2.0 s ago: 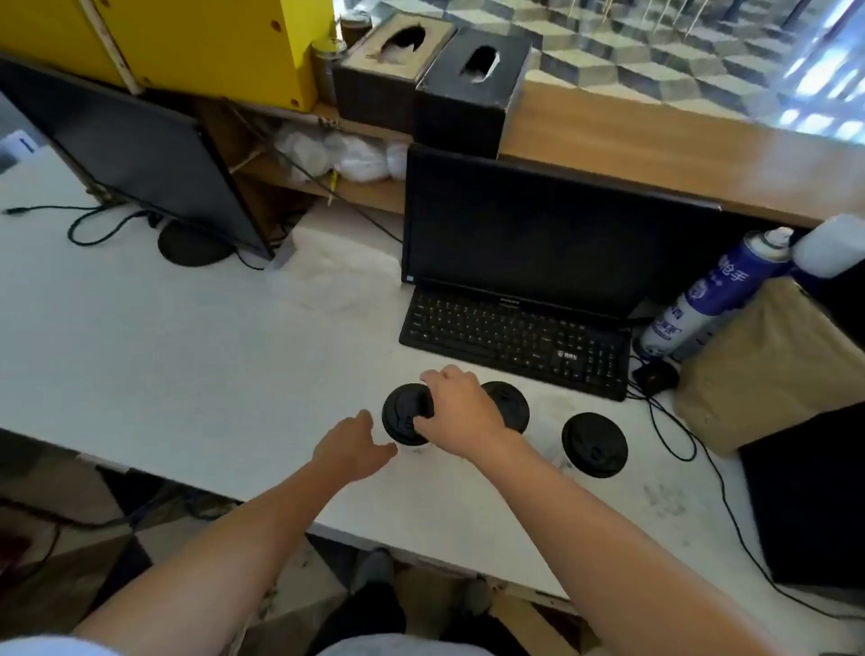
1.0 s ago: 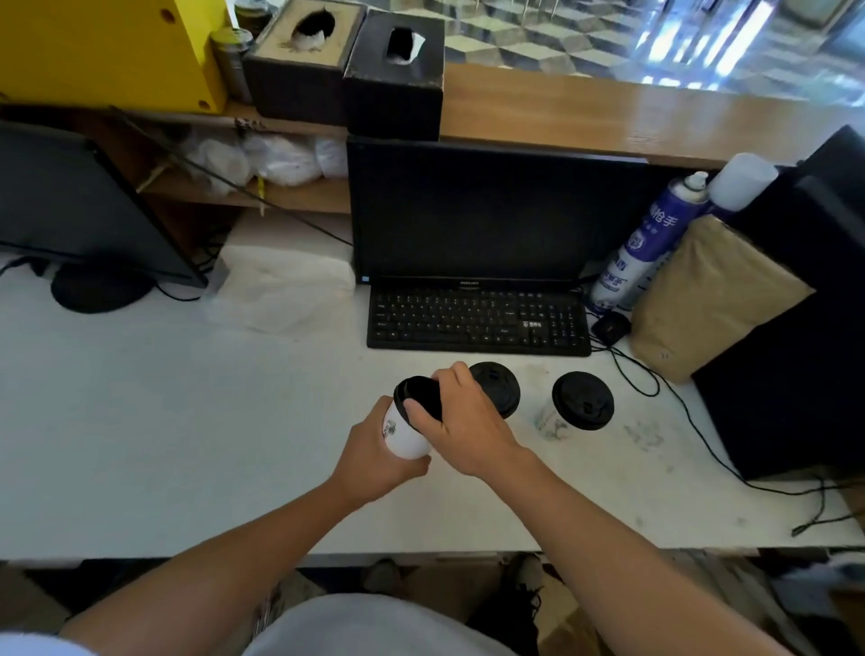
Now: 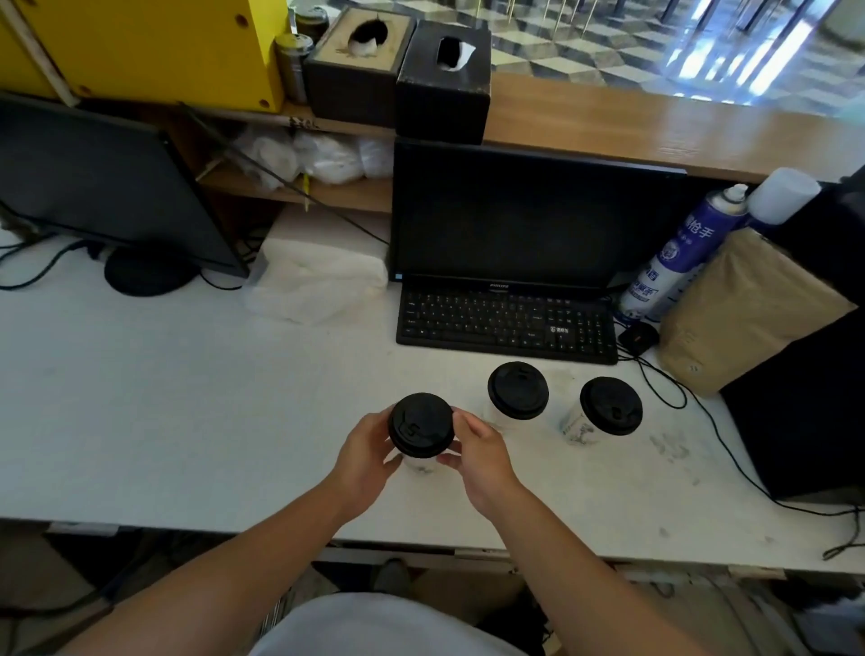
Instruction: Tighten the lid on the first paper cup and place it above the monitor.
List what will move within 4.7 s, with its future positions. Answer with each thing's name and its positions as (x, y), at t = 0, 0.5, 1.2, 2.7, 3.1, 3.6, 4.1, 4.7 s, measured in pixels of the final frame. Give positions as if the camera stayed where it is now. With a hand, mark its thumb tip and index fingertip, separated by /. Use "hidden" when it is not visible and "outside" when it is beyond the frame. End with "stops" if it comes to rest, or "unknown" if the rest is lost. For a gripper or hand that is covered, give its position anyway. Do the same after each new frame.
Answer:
white paper cup with black lid: (420, 433) (432, 429) (427, 426) (418, 413) (424, 410) (423, 407) (430, 432) (443, 443)
left hand: (391, 421)/(414, 408) (399, 403)/(406, 417) (399, 407)/(414, 383) (382, 399)/(397, 395) (393, 397)/(400, 386) (395, 388)/(411, 371) (401, 394)/(420, 399) (459, 422)/(437, 389)
right hand: (455, 417)/(437, 411) (466, 410)/(445, 415) (463, 410)/(450, 419) (457, 412)/(444, 411) (454, 411)/(447, 387) (437, 422)/(442, 377) (418, 438)/(437, 389) (406, 448)/(433, 402)

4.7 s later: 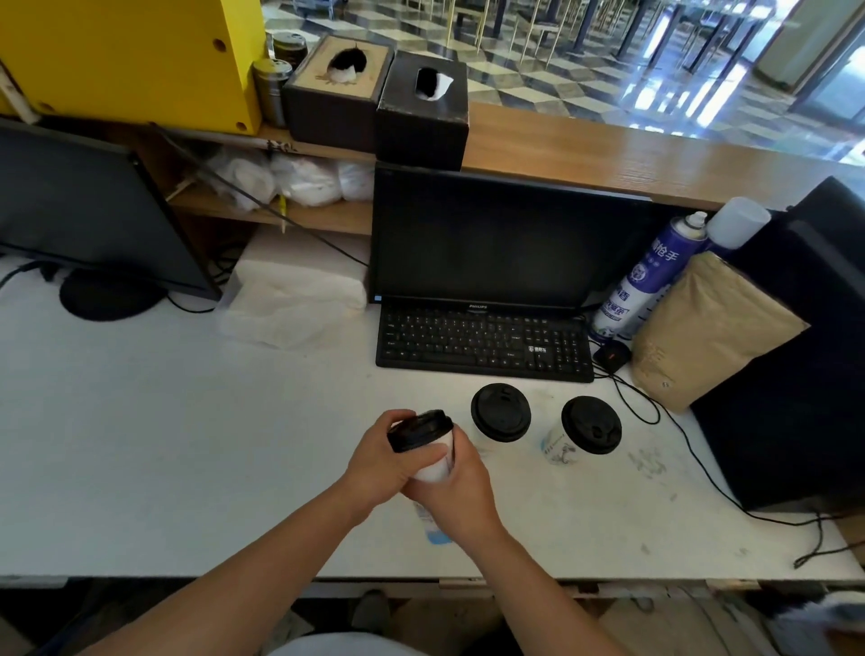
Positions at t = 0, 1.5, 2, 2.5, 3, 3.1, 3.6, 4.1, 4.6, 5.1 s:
white paper cup with black lid: (428, 471) (457, 390) (490, 327) (468, 348) (423, 376) (419, 385) (421, 428) (433, 416) (466, 351) (520, 232)
left hand: (444, 448)/(421, 414) (326, 484)/(293, 451) (323, 484)/(293, 450) (321, 485)/(294, 451) (320, 483)/(292, 449) (322, 484)/(294, 450) (321, 480)/(291, 447) (371, 441)/(372, 419) (464, 397)/(461, 340) (528, 270)/(524, 222)
right hand: (390, 477)/(418, 428) (451, 430)/(446, 358) (485, 374)/(429, 317) (460, 381)/(417, 338) (417, 420)/(417, 340) (402, 433)/(416, 356) (394, 467)/(424, 405) (409, 442)/(438, 391) (449, 368)/(467, 327) (528, 231)/(529, 203)

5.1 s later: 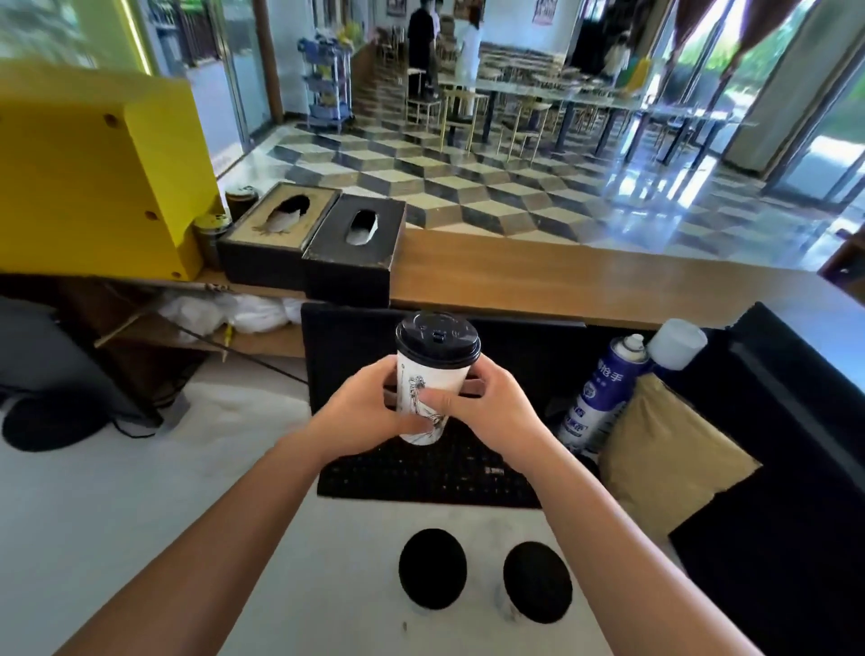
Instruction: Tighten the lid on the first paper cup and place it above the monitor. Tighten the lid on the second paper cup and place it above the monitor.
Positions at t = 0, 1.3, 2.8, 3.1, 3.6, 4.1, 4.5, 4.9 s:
white paper cup with black lid: (431, 379) (452, 249) (450, 261) stops
white paper cup with black lid: (432, 571) (432, 571) (432, 571) (422, 569) (423, 574) (399, 603) stops
left hand: (431, 426)/(430, 372) (441, 288)/(442, 258) (409, 578)/(410, 501) (415, 620)/(395, 533) (436, 631)/(415, 559) outside/(390, 604) outside/(401, 601) outside/(396, 583)
right hand: (418, 394)/(430, 357) (454, 265)/(462, 240) (437, 577)/(451, 513) (415, 591)/(438, 520) (426, 560)/(441, 542) (403, 583)/(422, 571) (414, 585)/(431, 571) (446, 581)/(428, 575)

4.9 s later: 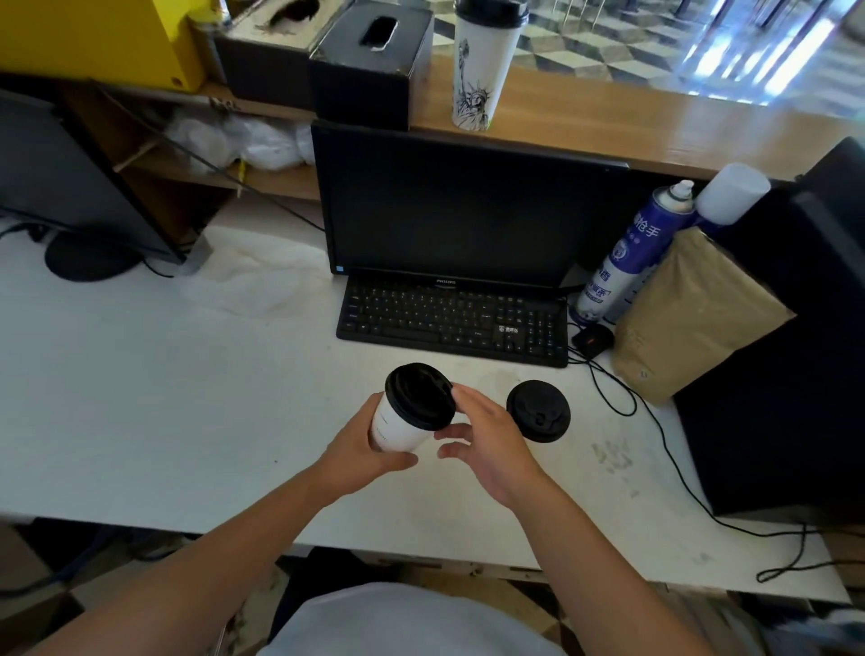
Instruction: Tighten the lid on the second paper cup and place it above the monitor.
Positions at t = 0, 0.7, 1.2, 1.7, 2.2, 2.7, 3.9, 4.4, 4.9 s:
white paper cup with black lid: (409, 408) (423, 402) (420, 409) (420, 411) (412, 412) (408, 416) (389, 425) (389, 437) (391, 440)
left hand: (416, 458)/(406, 396) (395, 396)/(403, 384) (410, 403)/(401, 389) (407, 397)/(406, 376) (383, 384)/(395, 376) (374, 386)/(394, 389) (355, 432)/(370, 388) (353, 410)/(360, 428) (352, 417)/(361, 425)
right hand: (451, 391)/(435, 388) (435, 422)/(425, 435) (425, 432)/(411, 451) (453, 406)/(447, 398) (445, 405)/(435, 405) (445, 409)/(434, 402) (426, 413)/(413, 414) (424, 415)/(408, 422) (427, 416)/(410, 427)

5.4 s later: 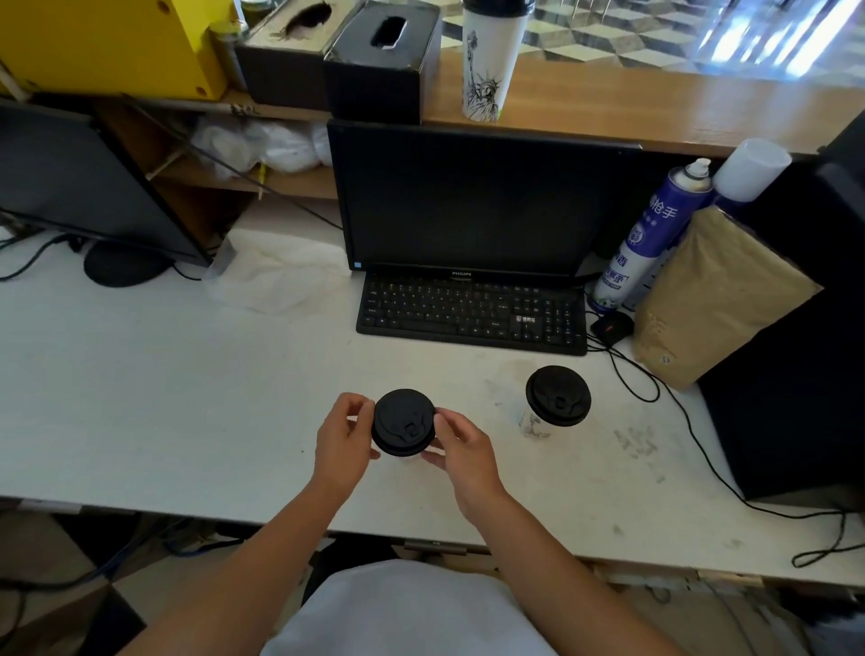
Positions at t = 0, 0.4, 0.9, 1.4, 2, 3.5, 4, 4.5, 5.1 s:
white paper cup with black lid: (404, 426) (405, 440) (393, 434) (430, 430) (443, 363) (428, 328) (418, 384) (423, 372) (411, 355)
left hand: (366, 402)/(374, 409) (379, 414)/(383, 425) (373, 390)/(385, 408) (361, 417)/(334, 411) (343, 452)/(303, 426) (340, 450)/(301, 427) (342, 450)/(302, 426) (356, 434)/(322, 410) (379, 385)/(397, 339)
right hand: (437, 418)/(427, 413) (443, 415)/(424, 415) (408, 443)/(411, 405) (425, 441)/(425, 401) (446, 398)/(426, 337) (431, 360)/(407, 300) (406, 413)/(413, 355) (411, 393)/(422, 338) (384, 364)/(408, 327)

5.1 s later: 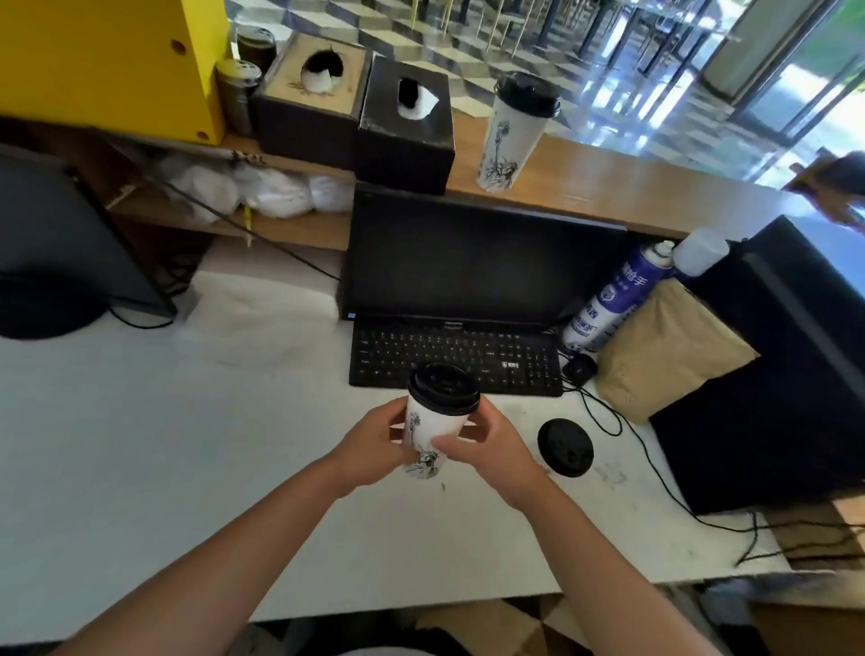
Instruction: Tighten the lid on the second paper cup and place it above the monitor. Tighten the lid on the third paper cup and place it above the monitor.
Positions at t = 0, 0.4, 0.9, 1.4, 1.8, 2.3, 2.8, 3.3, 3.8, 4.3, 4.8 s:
white paper cup with black lid: (437, 419) (476, 358) (594, 208) (601, 149) (582, 152) (571, 155) (566, 169) stops
white paper cup with black lid: (561, 449) (561, 449) (561, 449) (561, 449) (561, 449) (561, 449) (561, 449) (561, 449) (561, 449) (546, 445) (504, 448)
left hand: (419, 459)/(433, 410) (458, 386)/(467, 334) (572, 236)/(572, 186) (575, 191)/(581, 135) (560, 191)/(569, 138) (555, 193)/(551, 156) (580, 208)/(571, 172) (577, 327)/(591, 304) (516, 456)/(527, 425) (558, 480)/(537, 426) (512, 493)/(501, 432)
right hand: (432, 442)/(444, 398) (480, 377)/(484, 355) (603, 225)/(610, 198) (611, 166)/(623, 132) (592, 166)/(605, 133) (581, 186)/(587, 159) (611, 210)/(622, 185) (608, 345)/(605, 317) (586, 461)/(576, 415) (547, 462)/(537, 424) (515, 432)/(498, 418)

